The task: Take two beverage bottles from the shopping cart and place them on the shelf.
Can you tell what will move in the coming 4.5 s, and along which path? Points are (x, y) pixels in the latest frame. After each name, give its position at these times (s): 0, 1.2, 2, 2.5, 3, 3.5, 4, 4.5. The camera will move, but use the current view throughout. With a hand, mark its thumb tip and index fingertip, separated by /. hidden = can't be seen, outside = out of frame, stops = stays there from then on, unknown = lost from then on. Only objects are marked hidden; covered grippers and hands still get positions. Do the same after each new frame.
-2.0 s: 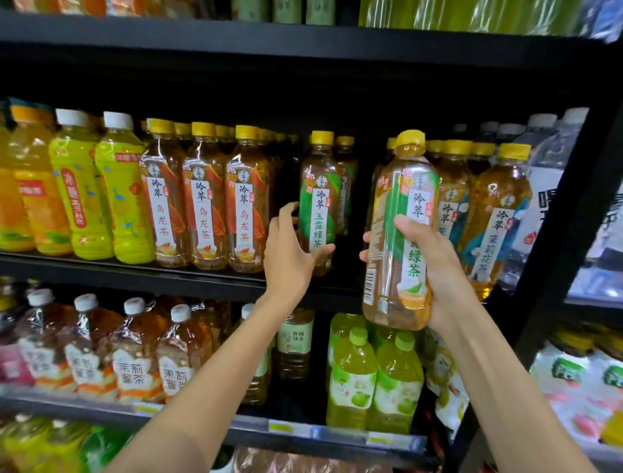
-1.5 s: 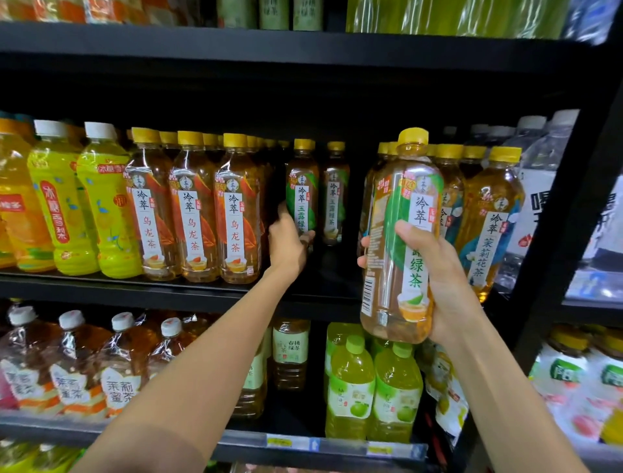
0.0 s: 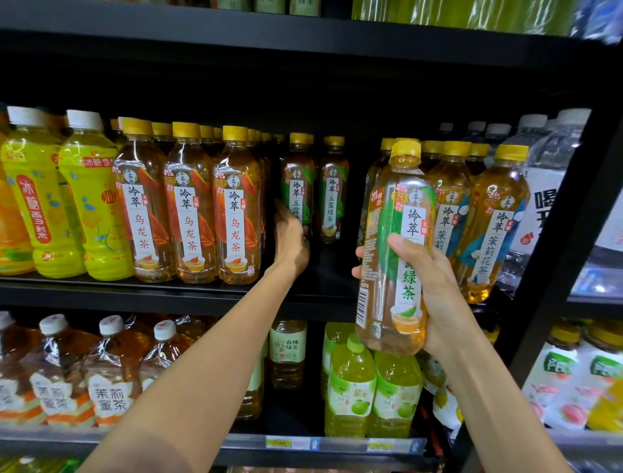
green tea bottle with yellow cap: (396, 249) (327, 210) (333, 200) (335, 197) (332, 194) (323, 204) hidden hidden
left hand: (298, 196)/(292, 193) (284, 326)/(292, 289) (289, 321)/(294, 286) (290, 321)/(292, 287) (289, 323)/(291, 290) (91, 361)/(80, 328) unknown
right hand: (389, 243)/(373, 229) (307, 219)/(337, 197) (313, 231)/(349, 211) (326, 237)/(357, 209) (323, 234)/(356, 207) (218, 303)/(213, 278) outside unknown

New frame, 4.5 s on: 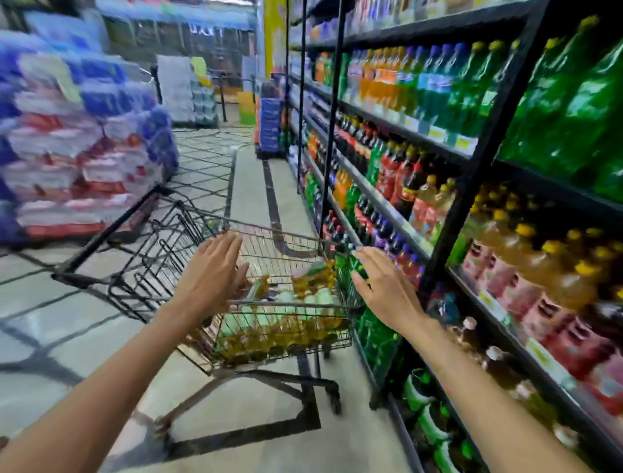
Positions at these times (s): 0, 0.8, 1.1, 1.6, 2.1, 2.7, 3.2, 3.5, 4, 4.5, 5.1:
green tea bottle with yellow cap: (257, 291) (257, 291) (257, 291) (255, 289) (260, 285) (267, 277) (275, 268) (280, 259) (304, 244) (357, 240) (485, 375)
green tea bottle with yellow cap: hidden (307, 274) (307, 274) (307, 274) (307, 274) (312, 271) (307, 267) (310, 259) (328, 246) (373, 253) (533, 450)
left hand: (248, 265)/(236, 239) (243, 244)/(234, 243) (244, 261)/(237, 265) (255, 286)/(248, 298) (262, 292)/(255, 289) (272, 277)/(268, 283) (281, 265)/(277, 273) (287, 252)/(283, 267) (308, 244)/(308, 246) (360, 234)/(365, 243) (495, 381)/(507, 374)
right hand: (354, 274)/(357, 257) (304, 241)/(303, 234) (297, 248)/(297, 244) (288, 264)/(289, 262) (309, 265)/(312, 263) (302, 268)/(322, 274) (303, 266)/(307, 269) (305, 255)/(305, 265) (319, 245)/(325, 252) (361, 246)/(377, 256) (513, 420)/(547, 436)

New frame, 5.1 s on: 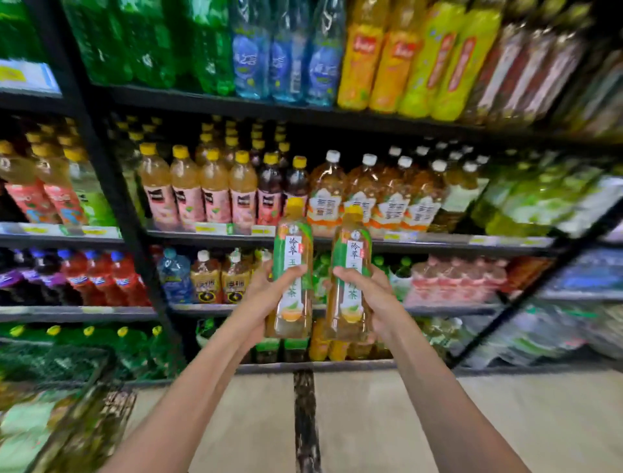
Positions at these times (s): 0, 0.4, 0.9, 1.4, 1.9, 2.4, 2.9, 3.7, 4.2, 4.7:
green tea bottle with yellow cap: (291, 270) (436, 233) (539, 159) (573, 94) (548, 82) (555, 78) (528, 72) (534, 72) stops
green tea bottle with yellow cap: (350, 275) (522, 248) outside outside outside outside outside outside outside (598, 80)
left hand: (311, 265)/(293, 256) (481, 230)/(444, 220) (582, 154)/(557, 148) (618, 92)/(593, 85) (581, 89)/(560, 72) (578, 109)/(561, 78) (546, 102)/(527, 81) (551, 103)/(534, 83) (551, 155)/(543, 137) (550, 156)/(543, 137)
right hand: (329, 274)/(339, 263) (497, 242)/(489, 234) (600, 167)/(596, 161) outside outside outside outside outside (605, 78)/(604, 64) (579, 89)/(580, 68)

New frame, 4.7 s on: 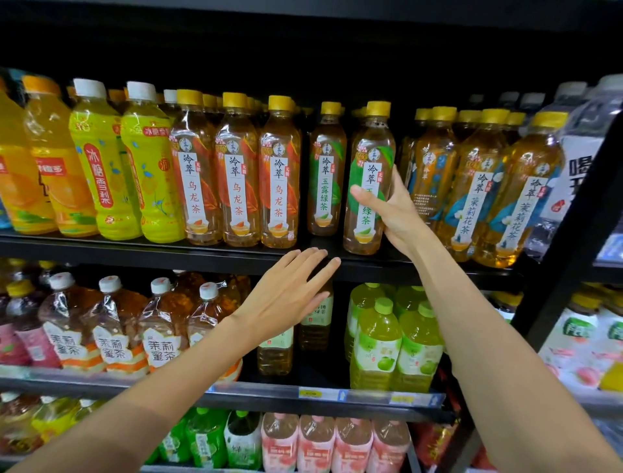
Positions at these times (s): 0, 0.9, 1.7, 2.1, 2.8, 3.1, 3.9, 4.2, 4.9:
left hand: (327, 289)/(330, 257) (324, 294)/(331, 257) (295, 287)/(292, 253) outside unknown
right hand: (348, 193)/(368, 164) (359, 201)/(392, 175) (335, 239)/(338, 213) (84, 377)/(89, 346) unknown

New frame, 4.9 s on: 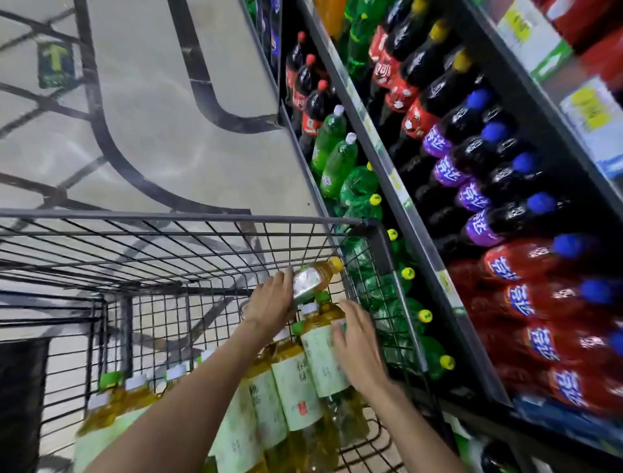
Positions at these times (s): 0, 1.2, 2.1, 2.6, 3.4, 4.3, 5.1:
green tea bottle with yellow cap: (300, 286) (171, 342) (191, 338) (155, 328) outside hidden hidden
green tea bottle with yellow cap: hidden (289, 293) (286, 287) (270, 314) outside hidden hidden
left hand: (297, 304)/(292, 266) (182, 370)/(181, 325) (200, 350)/(209, 325) (173, 336)/(191, 321) outside unknown
right hand: (335, 318)/(338, 295) (277, 282)/(277, 298) (273, 271)/(280, 288) (272, 296)/(263, 299) outside unknown

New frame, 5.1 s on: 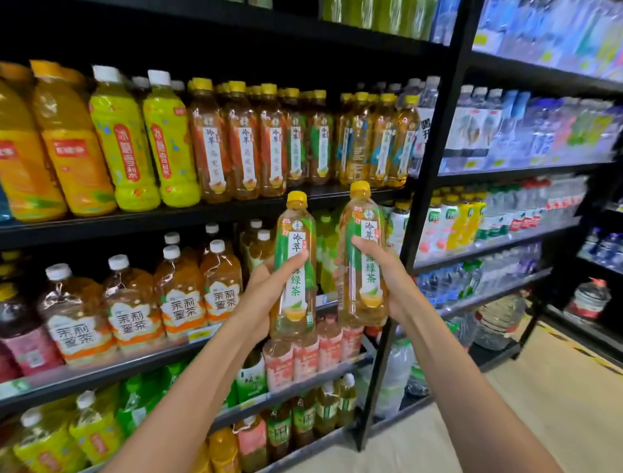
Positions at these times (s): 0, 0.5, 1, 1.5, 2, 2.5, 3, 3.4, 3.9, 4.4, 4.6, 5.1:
green tea bottle with yellow cap: (293, 266) (332, 181) (318, 143) (318, 142) (307, 138) (302, 139) stops
green tea bottle with yellow cap: (362, 256) (386, 178) (379, 158) (372, 161) (371, 165) (371, 169) (362, 148) (336, 142) (338, 141) (334, 141) stops
left hand: (311, 254)/(301, 254) (345, 171)/(331, 176) (331, 141)/(313, 135) (331, 155)/(295, 134) (318, 164)/(291, 144) (314, 169)/(288, 151) (317, 176)/(295, 154) (321, 229)/(319, 200) (318, 231)/(312, 205) (318, 232)/(311, 205) (317, 233)/(310, 206) (317, 228)/(306, 201)
right hand: (349, 243)/(342, 247) (377, 169)/(360, 177) (374, 149)/(354, 156) (367, 154)/(348, 160) (367, 157)/(346, 163) (368, 161)/(348, 167) (355, 144)/(343, 141) (326, 145)/(326, 134) (327, 156)/(344, 133) (329, 156)/(341, 138) (328, 156)/(340, 139) (338, 161)/(350, 141)

